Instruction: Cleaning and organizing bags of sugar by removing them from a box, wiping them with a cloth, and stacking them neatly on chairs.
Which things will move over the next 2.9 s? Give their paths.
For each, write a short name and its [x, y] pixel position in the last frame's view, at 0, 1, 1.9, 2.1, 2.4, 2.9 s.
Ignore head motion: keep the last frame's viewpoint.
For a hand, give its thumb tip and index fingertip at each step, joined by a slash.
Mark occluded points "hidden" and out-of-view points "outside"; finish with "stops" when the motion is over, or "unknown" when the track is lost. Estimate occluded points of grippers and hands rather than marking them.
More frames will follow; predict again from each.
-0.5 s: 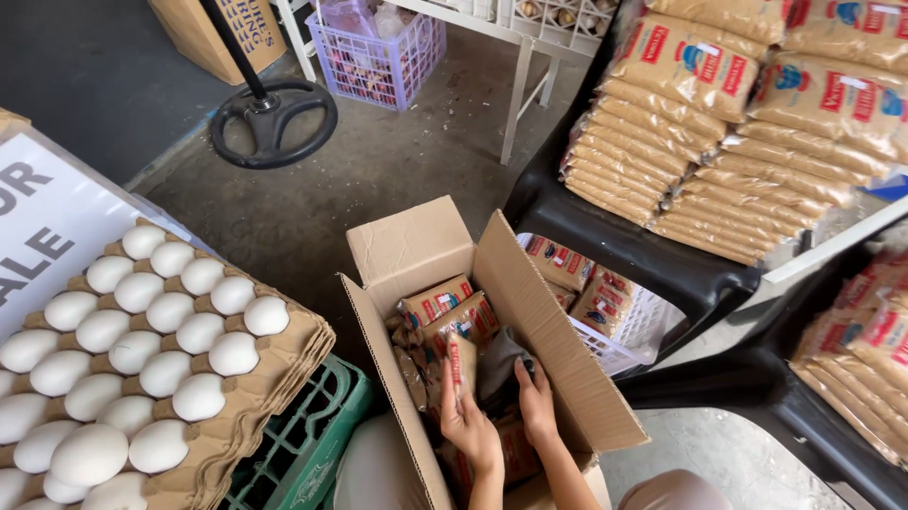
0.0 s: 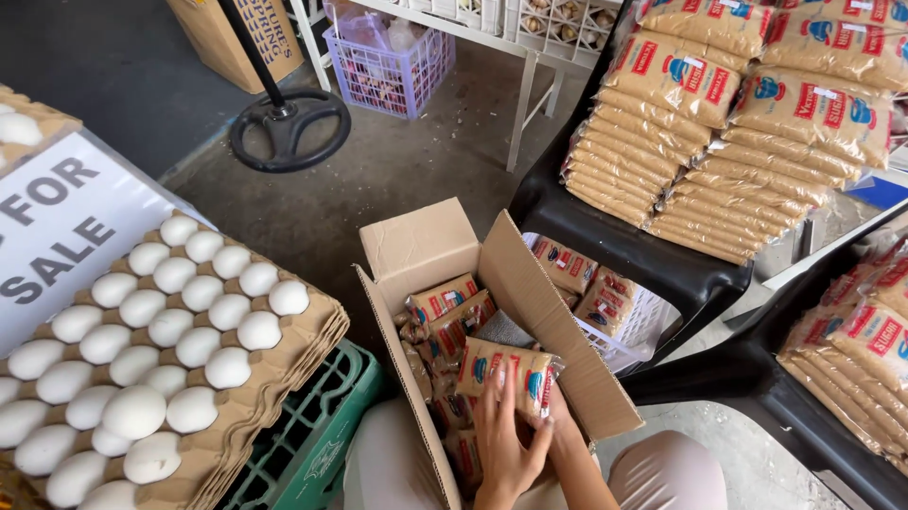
bag of brown sugar: [506, 377] [488, 401] [489, 404] [491, 407] [482, 404] [475, 393]
gray cloth: [506, 334] [516, 352] [465, 363] [466, 369] [470, 384] [495, 416]
left hand: [548, 419]/[508, 364] [461, 390]/[477, 377] [461, 384]/[493, 361] [463, 388]/[492, 364] [459, 399]/[487, 373] [457, 390]/[488, 384]
right hand: [539, 358]/[510, 358] [508, 374]/[518, 349] [469, 384]/[466, 354] [473, 399]/[458, 368] [487, 428]/[460, 391] [510, 459]/[488, 416]

